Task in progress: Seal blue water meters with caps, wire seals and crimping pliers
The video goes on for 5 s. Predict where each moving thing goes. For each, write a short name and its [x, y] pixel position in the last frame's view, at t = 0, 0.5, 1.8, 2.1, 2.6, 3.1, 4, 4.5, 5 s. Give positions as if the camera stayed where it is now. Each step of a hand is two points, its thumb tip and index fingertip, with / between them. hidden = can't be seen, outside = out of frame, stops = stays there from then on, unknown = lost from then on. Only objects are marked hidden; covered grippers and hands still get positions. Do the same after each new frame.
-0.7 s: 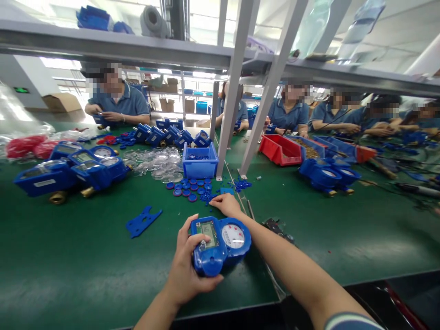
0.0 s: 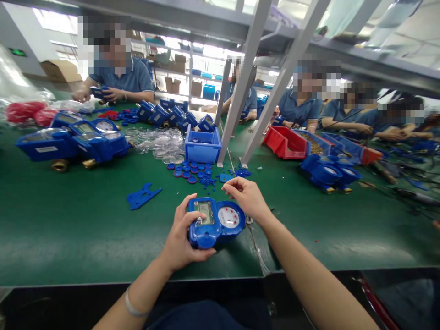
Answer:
blue water meter: [214, 222] [211, 217] [210, 218] stops
small blue seal plug: [223, 189] [205, 233] [201, 228] [201, 229] [201, 233] [203, 232] hidden hidden hidden
right hand: [223, 186]/[223, 189] [206, 236]/[207, 236] [206, 234]/[201, 232] [206, 234]/[202, 233] [203, 235]/[202, 234] [205, 235]/[203, 229] [203, 228]/[204, 228] stops

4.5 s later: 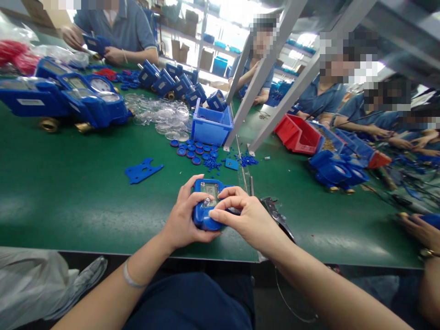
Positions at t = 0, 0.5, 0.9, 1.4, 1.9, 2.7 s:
green-handled crimping pliers: [276, 215] [276, 215] [276, 215] [277, 220] [283, 222] [262, 225]
right hand: [208, 213]/[211, 214] [209, 213]/[213, 214] [211, 211]/[211, 212] [280, 222]/[279, 211] [287, 222]/[286, 231] [267, 245]/[258, 228]

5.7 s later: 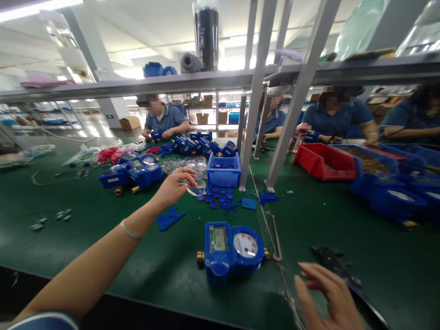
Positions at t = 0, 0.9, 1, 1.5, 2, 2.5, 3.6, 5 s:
green-handled crimping pliers: [344, 280] [344, 280] [344, 280] [344, 280] [341, 283] [341, 282] [263, 286] [316, 260]
clear round dial cover: [195, 186] [244, 241] stops
left hand: [198, 183]/[194, 187] [217, 241]/[224, 212] [221, 236]/[227, 210] [247, 240]/[247, 240] [246, 242]/[247, 240] [246, 243]/[248, 240] [244, 242]/[248, 240] [244, 234]/[251, 216]

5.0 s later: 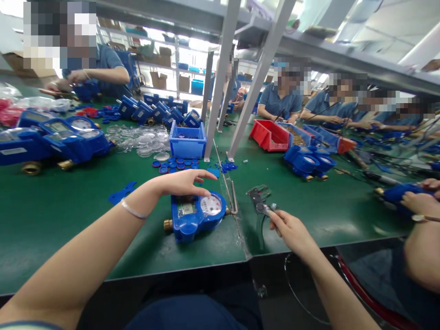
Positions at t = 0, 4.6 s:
blue water meter: [301, 162] [272, 199]
green-handled crimping pliers: [262, 206] [262, 216]
left hand: [211, 196]/[216, 181] [161, 240]/[162, 220]
right hand: [268, 211]/[269, 225] [274, 215]/[287, 197]

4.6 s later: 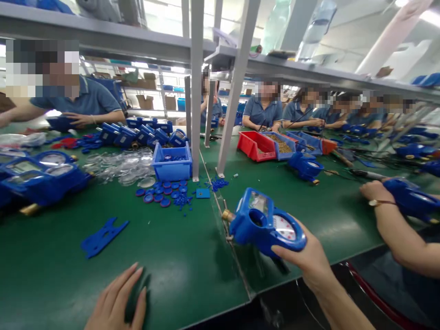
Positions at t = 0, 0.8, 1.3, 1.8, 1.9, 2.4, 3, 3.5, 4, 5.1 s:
blue water meter: [265, 225] [197, 254] [196, 252] [196, 252] [196, 252] [196, 249] [198, 244] [199, 243] [198, 243] [197, 246]
round blue cap: hidden [162, 205] [163, 204] [162, 214] [161, 242] [182, 279] stops
left hand: [144, 292]/[144, 266] [143, 287]/[141, 267] [159, 216]/[159, 209] [162, 213]/[160, 208] [160, 234]/[158, 224] [150, 266]/[156, 260] [173, 262]/[181, 242] [171, 257]/[185, 251] [174, 258]/[184, 251] [173, 259]/[183, 255]
right hand: [269, 243]/[281, 215] [211, 276]/[213, 218] [253, 281]/[255, 253] unknown

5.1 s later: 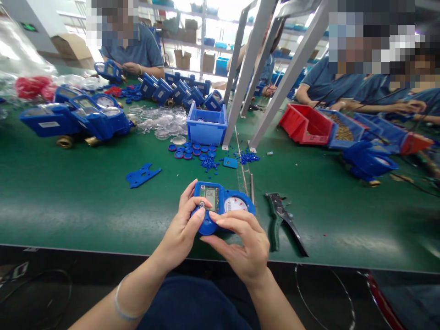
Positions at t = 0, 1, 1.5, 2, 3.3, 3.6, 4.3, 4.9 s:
blue water meter: [221, 205] [214, 214] [215, 210] [217, 205] [222, 203] stops
metal hex key: [252, 189] [254, 194] [259, 186] [265, 182] [226, 222] [255, 230] [251, 224] [249, 221]
left hand: [203, 206]/[211, 207] [211, 218]/[205, 203] unknown
right hand: [207, 234]/[219, 220] [260, 198]/[253, 196] [252, 200]/[254, 201] [269, 187]/[261, 178] [225, 227]/[214, 205] [290, 251]/[289, 245] [147, 182]/[148, 185] [275, 199]/[290, 217]

